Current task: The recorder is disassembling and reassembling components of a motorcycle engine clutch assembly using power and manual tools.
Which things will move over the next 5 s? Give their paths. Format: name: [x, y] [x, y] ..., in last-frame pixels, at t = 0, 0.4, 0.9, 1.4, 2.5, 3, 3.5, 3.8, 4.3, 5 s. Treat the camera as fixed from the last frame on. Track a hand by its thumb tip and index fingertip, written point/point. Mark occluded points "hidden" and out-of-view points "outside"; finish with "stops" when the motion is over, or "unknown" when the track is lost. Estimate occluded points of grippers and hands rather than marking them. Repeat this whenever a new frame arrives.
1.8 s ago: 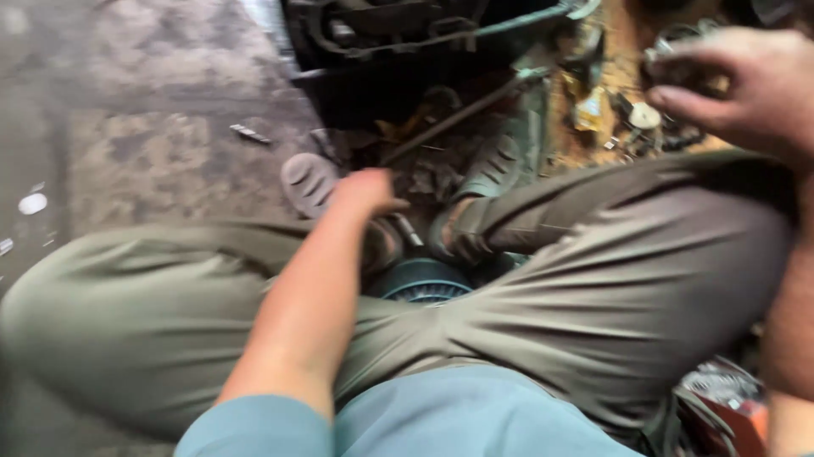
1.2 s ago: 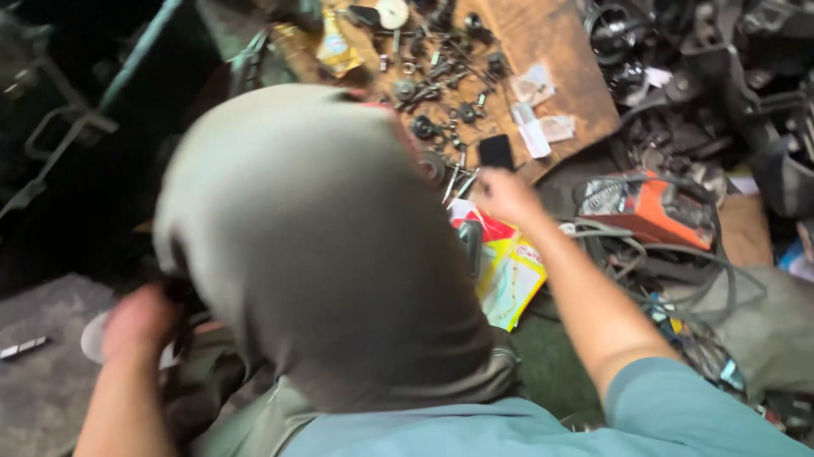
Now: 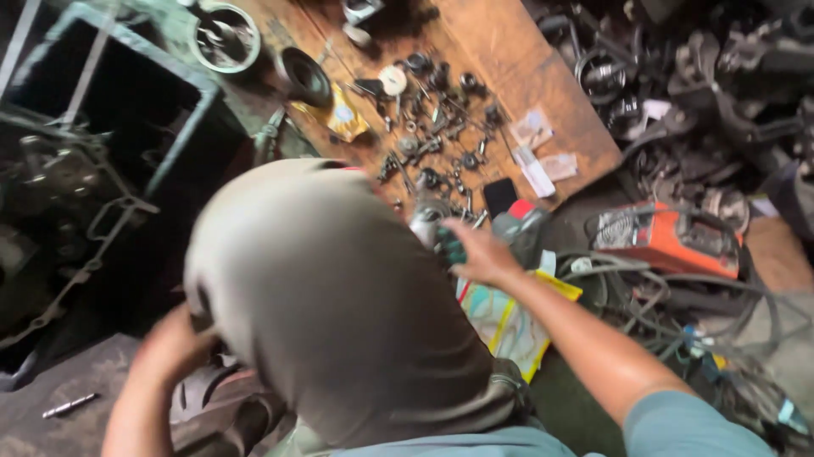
teal cordless impact wrench: [445, 239] outside [105, 403] [101, 234] [402, 28] [367, 214] [170, 361] [95, 397] outside [110, 275]
slim steel socket bit: [70, 406] [70, 406] [70, 406] [70, 406] hidden outside outside outside outside outside
left hand: [224, 333]/[209, 325] [29, 290]/[12, 201] unknown
right hand: [453, 270]/[446, 223] [529, 25]/outside [258, 306]/[65, 280] [244, 210]/[79, 117] [352, 79]/[327, 51] [298, 184]/[288, 171] [165, 328]/[130, 325] [162, 367]/[114, 375] outside [192, 300]/[153, 269]

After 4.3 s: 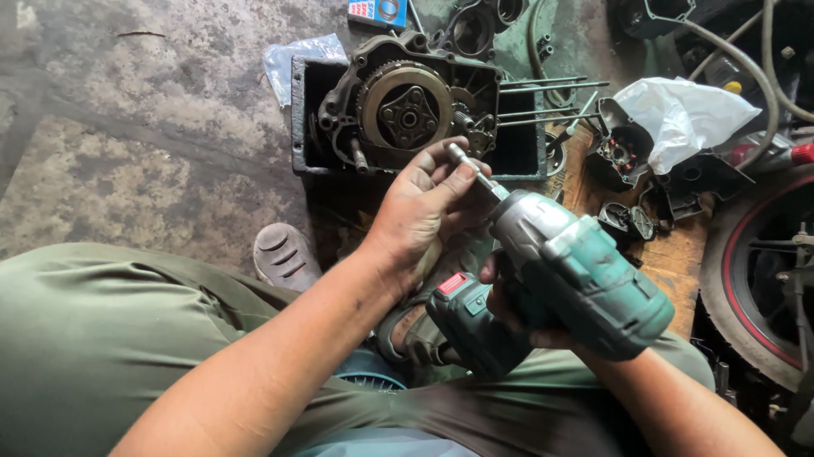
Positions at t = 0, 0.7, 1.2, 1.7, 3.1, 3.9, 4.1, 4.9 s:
teal cordless impact wrench: [575, 273] [505, 236] [483, 230] [485, 217] [465, 239] [445, 221] stops
slim steel socket bit: [473, 170] [438, 173] [441, 168] [440, 168] [420, 182] hidden hidden hidden
left hand: [465, 166]/[463, 142] [450, 180]/[455, 175] [443, 174]/[459, 170] [436, 172]/[447, 169] [415, 192]/[421, 177] [391, 176]/[399, 177] stops
right hand: [523, 334]/[494, 251] [475, 272]/[474, 237] [459, 260]/[450, 219] [460, 252]/[455, 212] [455, 264]/[448, 240] [433, 254]/[435, 240] [434, 252]/[436, 238] [437, 251]/[439, 231]

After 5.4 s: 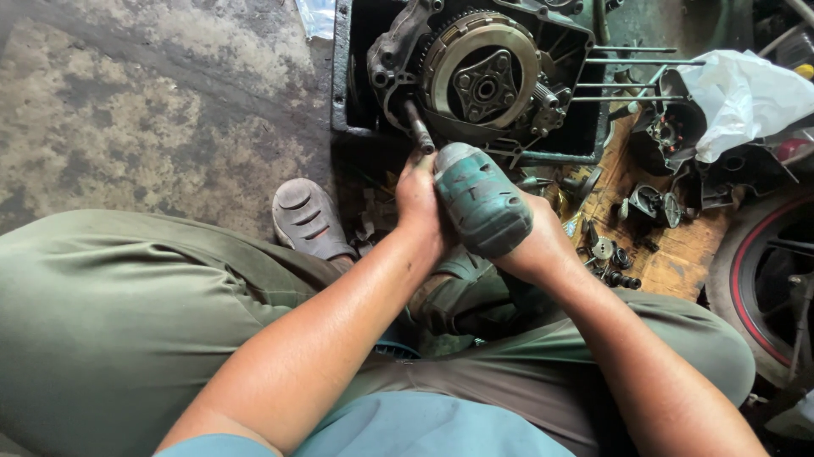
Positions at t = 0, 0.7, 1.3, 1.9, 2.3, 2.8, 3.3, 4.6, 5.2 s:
teal cordless impact wrench: [481, 201] [478, 199] [531, 211] [515, 193] [510, 193] [498, 187] [502, 260] [399, 274] [458, 278]
slim steel socket bit: hidden hidden [496, 135] [492, 128] [485, 144] [478, 161] [471, 177] [375, 221] [392, 221]
left hand: [432, 147]/[441, 144] [428, 147]/[437, 144] [484, 151]/[500, 136] [477, 133]/[499, 140] [473, 136]/[494, 145] [465, 137]/[482, 145] [465, 177]/[468, 165] [463, 82]/[437, 65] [510, 135]/[500, 32]
right hand: [474, 232]/[480, 211] [468, 234]/[476, 205] [513, 239]/[515, 222] [508, 225]/[522, 187] [507, 222]/[520, 183] [498, 226]/[512, 198] [504, 284]/[509, 234] [407, 269]/[405, 243] [452, 347]/[449, 324]

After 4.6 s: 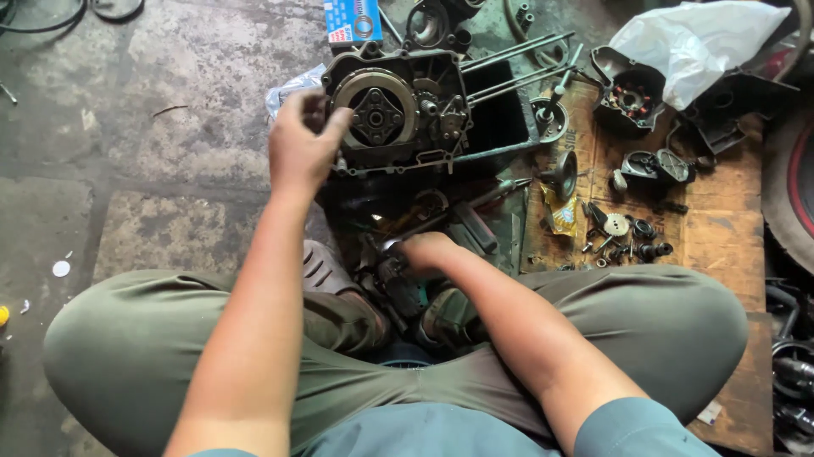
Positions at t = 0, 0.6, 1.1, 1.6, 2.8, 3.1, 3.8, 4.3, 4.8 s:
teal cordless impact wrench: [402, 282] [436, 268] stops
slim steel socket bit: [370, 244] [381, 238] [390, 233] [390, 233] hidden hidden hidden hidden hidden
round dark metal clutch drum: [565, 175] [565, 175] [565, 175] [573, 171] [472, 180] [475, 169] [470, 123] [452, 115] [444, 112]
left hand: [336, 105]/[322, 102] [415, 129]/[367, 61] [417, 124]/[376, 60] [420, 126]/[374, 56] [442, 144]/[485, 142] [440, 128]/[490, 120] [393, 159]/[408, 175] stops
right hand: [408, 276]/[403, 255] [415, 314]/[409, 295] [666, 157]/[674, 145] [554, 184]/[570, 180] [480, 255]/[482, 120] [462, 202]/[459, 95] [462, 171]/[451, 61] [455, 161]/[418, 63] [447, 158]/[409, 66]

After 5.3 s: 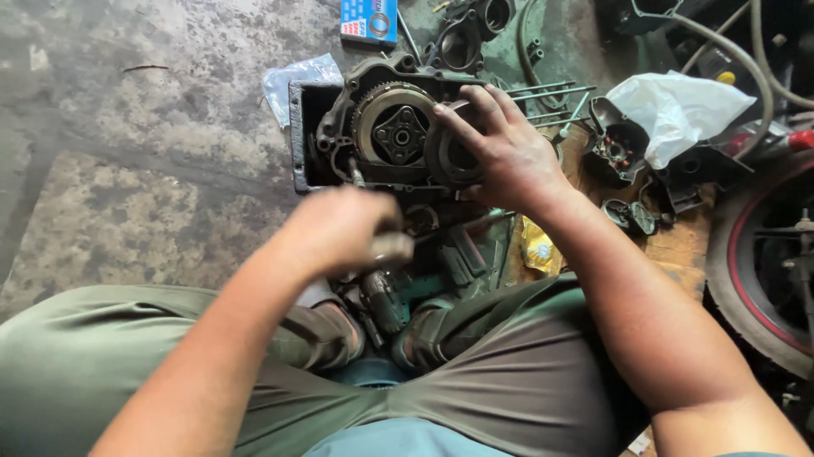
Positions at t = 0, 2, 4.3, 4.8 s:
round dark metal clutch drum: [459, 147] [430, 176] stops
small metal washer: hidden hidden [549, 359] [548, 341]
left hand: [406, 254]/[386, 228] [400, 185]/[407, 97] unknown
right hand: [471, 195]/[436, 107] [699, 319]/[734, 309] [551, 359]/[554, 354] [542, 344]/[550, 340]

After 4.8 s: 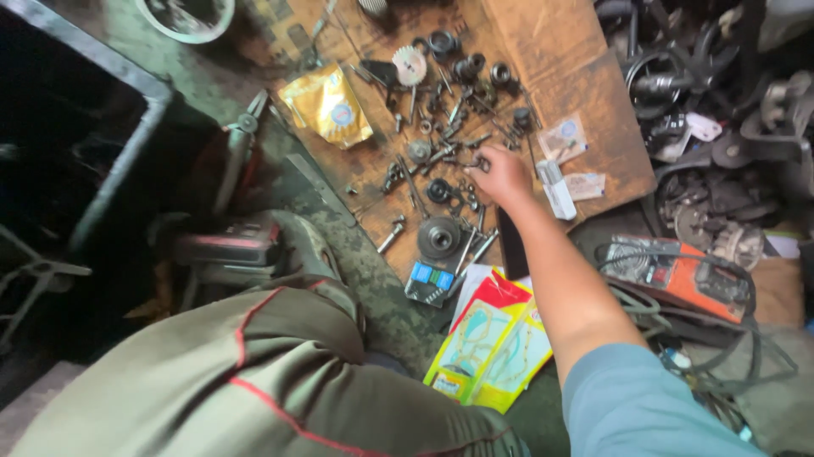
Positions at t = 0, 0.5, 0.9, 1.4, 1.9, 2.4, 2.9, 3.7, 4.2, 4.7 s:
small metal washer: [473, 161] [414, 144] outside outside outside outside outside outside outside hidden
right hand: [469, 171]/[475, 158] [420, 147]/[400, 140] outside outside outside outside outside outside outside outside

